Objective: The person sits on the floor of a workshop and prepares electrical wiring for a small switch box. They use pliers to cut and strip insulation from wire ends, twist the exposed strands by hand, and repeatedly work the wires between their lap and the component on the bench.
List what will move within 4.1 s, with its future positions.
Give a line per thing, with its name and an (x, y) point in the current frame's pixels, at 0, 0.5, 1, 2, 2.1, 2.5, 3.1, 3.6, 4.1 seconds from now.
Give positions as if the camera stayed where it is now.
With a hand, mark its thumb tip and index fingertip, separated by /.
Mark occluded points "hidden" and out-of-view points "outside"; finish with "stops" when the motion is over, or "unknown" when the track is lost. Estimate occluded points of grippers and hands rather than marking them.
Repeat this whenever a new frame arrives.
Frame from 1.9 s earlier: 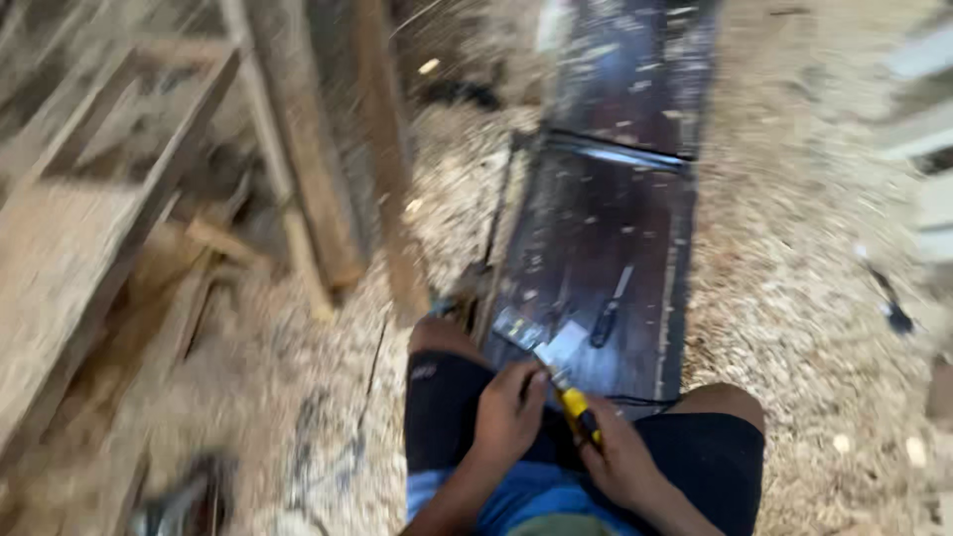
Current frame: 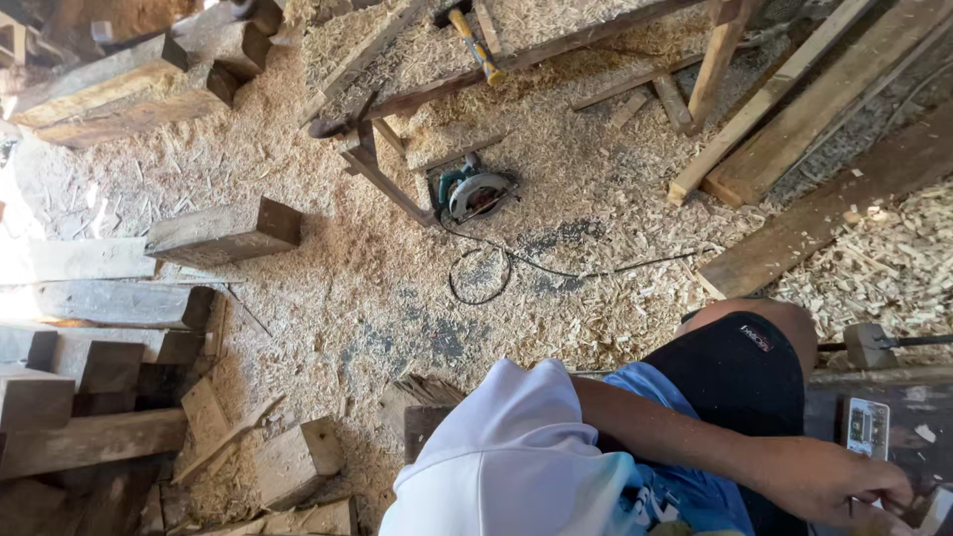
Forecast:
black electrical wire: (852, 505) (839, 499) (853, 472) outside outside outside outside outside outside
left hand: outside/(936, 522) outside/(884, 515) (886, 499)/(890, 496) outside outside outside outside outside outside

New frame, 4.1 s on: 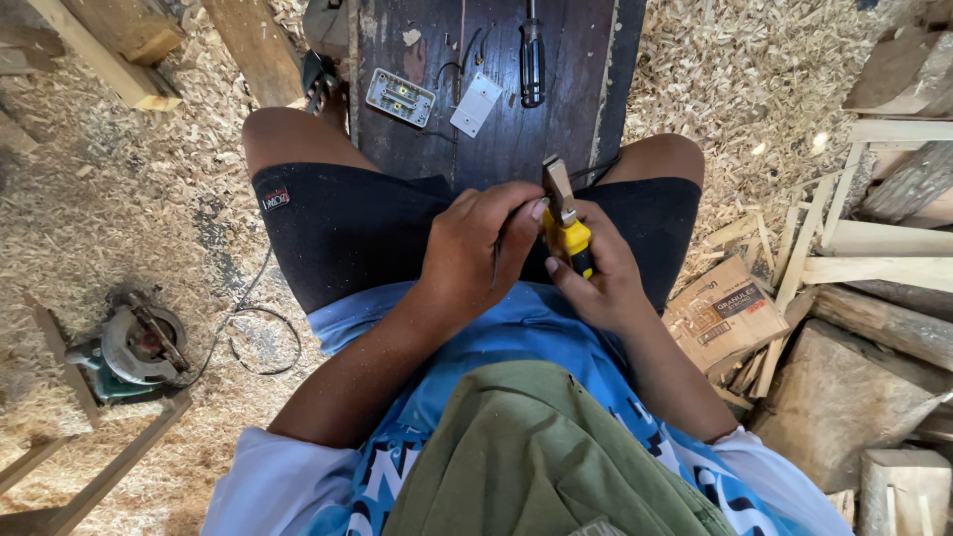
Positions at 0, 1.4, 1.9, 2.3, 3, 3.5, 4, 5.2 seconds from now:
yellow-handled pliers: (567, 225) (573, 230) (561, 215) (544, 201) (585, 64) (572, 75) stops
black electrical wire: (518, 217) (524, 225) (514, 223) (500, 195) (453, 182) (484, 189) (506, 205) (502, 203)
left hand: (537, 211)/(537, 195) (539, 218)/(539, 201) (530, 209)/(528, 198) (531, 205)/(507, 177) (470, 182)/(480, 174) (479, 193)/(480, 183) (496, 209)/(501, 205) (504, 210)/(505, 206)
right hand: (553, 264)/(559, 241) (554, 268)/(563, 248) (553, 249)/(557, 199) (545, 239)/(542, 193) (561, 101)/(585, 83) (508, 187)/(509, 160) (527, 184)/(520, 193) (525, 202)/(525, 184)

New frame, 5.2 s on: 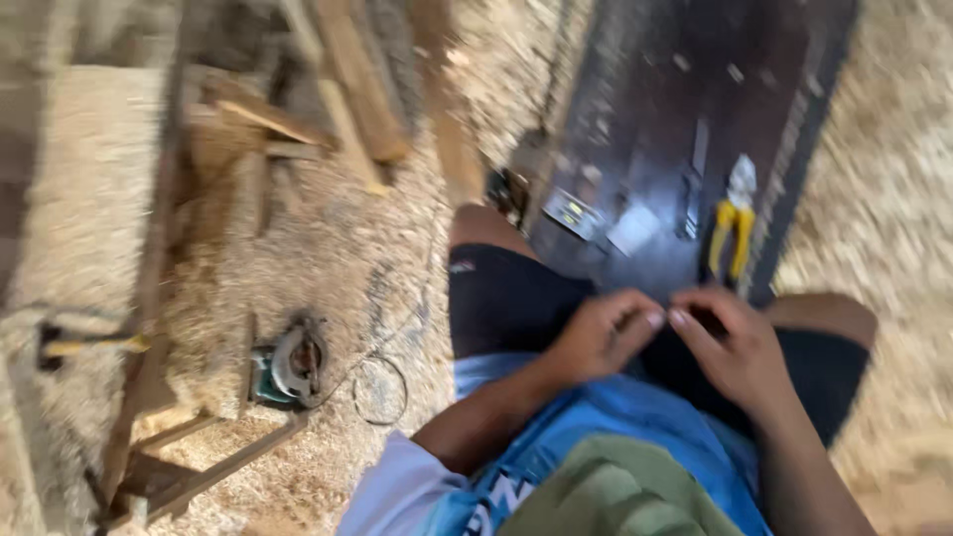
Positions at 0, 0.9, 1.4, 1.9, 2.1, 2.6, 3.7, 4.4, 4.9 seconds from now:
black electrical wire: (655, 316) (649, 312) (648, 320) (653, 316) (653, 317) (657, 314) (662, 323) (602, 287) (596, 266)
left hand: (657, 322)/(658, 320) (650, 315)/(658, 308) (642, 326)/(647, 321) (642, 323)/(649, 321) (643, 324)/(650, 323) (645, 324)/(652, 321) (651, 327)/(657, 327) (611, 282)/(617, 283) (615, 256)/(623, 259)
right hand: (678, 320)/(680, 304) (669, 305)/(668, 297) (662, 321)/(665, 316) (665, 320)/(670, 308) (662, 324)/(670, 303) (665, 318)/(676, 308) (668, 325)/(677, 322) (651, 245)/(654, 237) (632, 185)/(639, 182)

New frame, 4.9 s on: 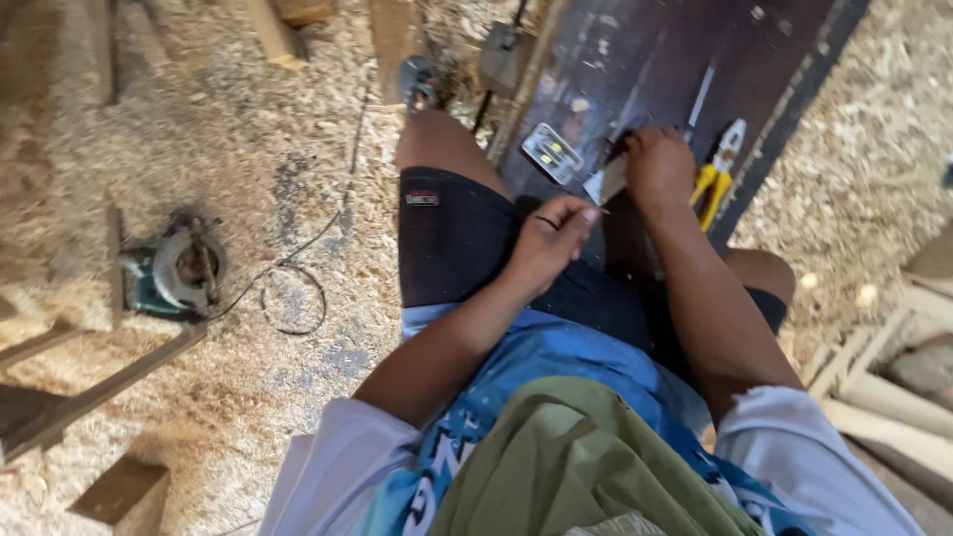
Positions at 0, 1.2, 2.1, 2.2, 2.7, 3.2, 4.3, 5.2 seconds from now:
black electrical wire: (572, 217) (584, 218) (629, 270) (634, 277) (665, 312) (651, 306) (650, 278) (646, 278)
left hand: (594, 209)/(600, 213) (618, 211)/(621, 209) (638, 268)/(645, 255) (633, 286)/(643, 277) (648, 312)/(661, 301) (639, 312)/(649, 305) (639, 275)/(649, 274) (641, 271)/(646, 262)
right hand: (622, 129)/(629, 126) (646, 210)/(635, 222) (675, 280)/(678, 272) (678, 301)/(681, 297) (676, 322)/(692, 321) (665, 323)/(680, 315) (657, 294)/(665, 285) (655, 289)/(663, 272)

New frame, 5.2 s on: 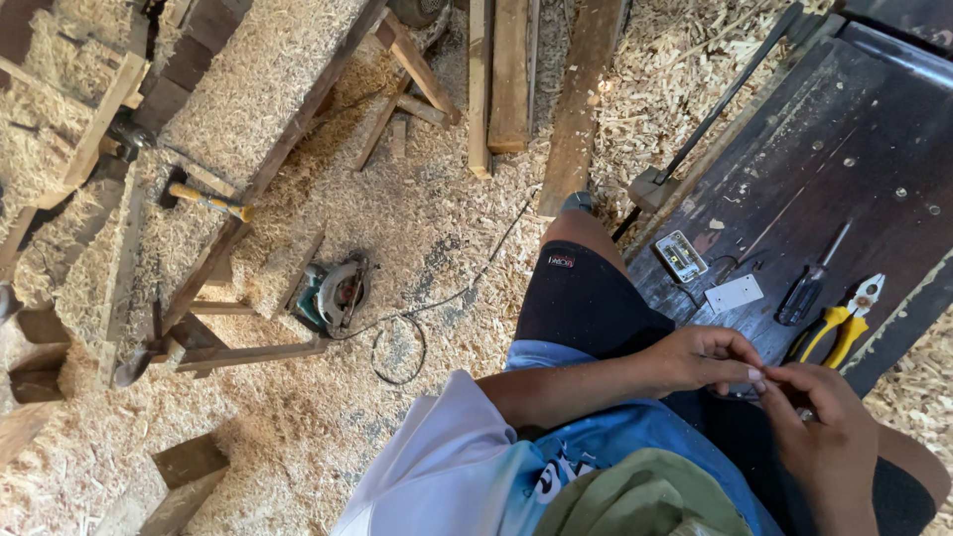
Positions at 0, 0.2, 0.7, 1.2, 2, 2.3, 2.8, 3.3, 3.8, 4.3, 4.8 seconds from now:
black electrical wire: (756, 378) (756, 373) (755, 374) (752, 370) (722, 356) (722, 348) (723, 337) (715, 326) (731, 351) (753, 385) (742, 389)
left hand: (753, 373)/(759, 369) (755, 370)/(762, 366) (752, 369)/(759, 365) (754, 363)/(766, 369) (712, 354)/(728, 358) (722, 364)/(737, 366) (727, 332)/(742, 339) (722, 307)/(734, 320) (716, 355)/(720, 359) (735, 375)/(736, 379) (742, 383)/(739, 387)
right hand: (764, 385)/(775, 371) (765, 381)/(775, 366) (763, 386)/(772, 373) (760, 380)/(770, 370) (765, 382)/(756, 372) (754, 382)/(755, 367) (739, 318)/(746, 330) (737, 326)/(744, 328) (747, 373)/(746, 372) (764, 398)/(783, 387) (757, 399)/(749, 404)

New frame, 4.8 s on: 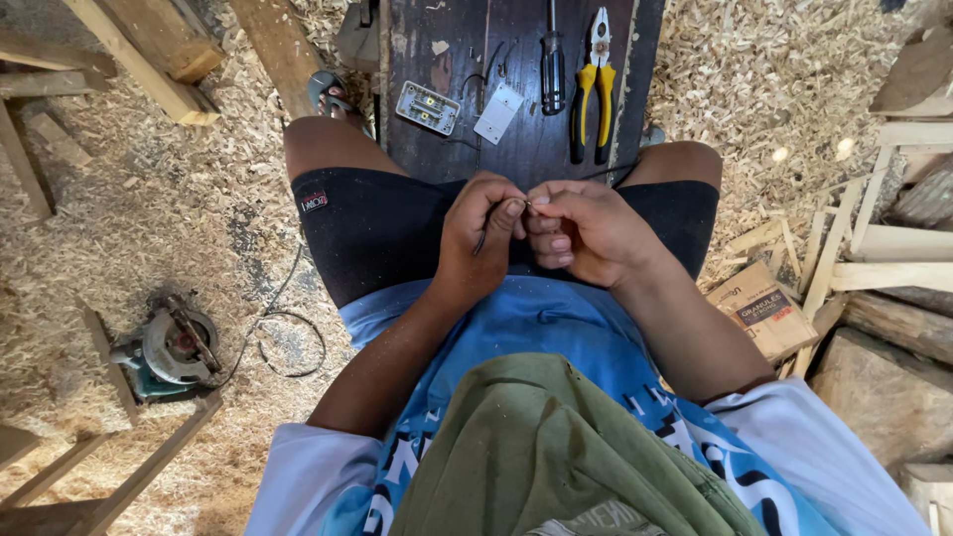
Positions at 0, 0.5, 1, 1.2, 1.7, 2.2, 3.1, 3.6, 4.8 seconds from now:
black electrical wire: (523, 204) (528, 201) (531, 208) (531, 205) (530, 203) (531, 203) (542, 219) (548, 226) (553, 239)
left hand: (518, 199)/(520, 203) (515, 197)/(520, 201) (524, 204)/(526, 208) (519, 200)/(523, 203) (520, 201)/(526, 206) (517, 199)/(522, 204) (527, 213)/(529, 223) (538, 224)/(536, 227) (540, 243)/(541, 237)
right hand: (539, 203)/(536, 213) (549, 207)/(551, 187) (540, 208)/(529, 208) (557, 208)/(550, 195) (540, 203)/(547, 193) (548, 215)/(558, 190) (568, 220)/(565, 190) (572, 232)/(566, 223) (572, 238)/(567, 236)

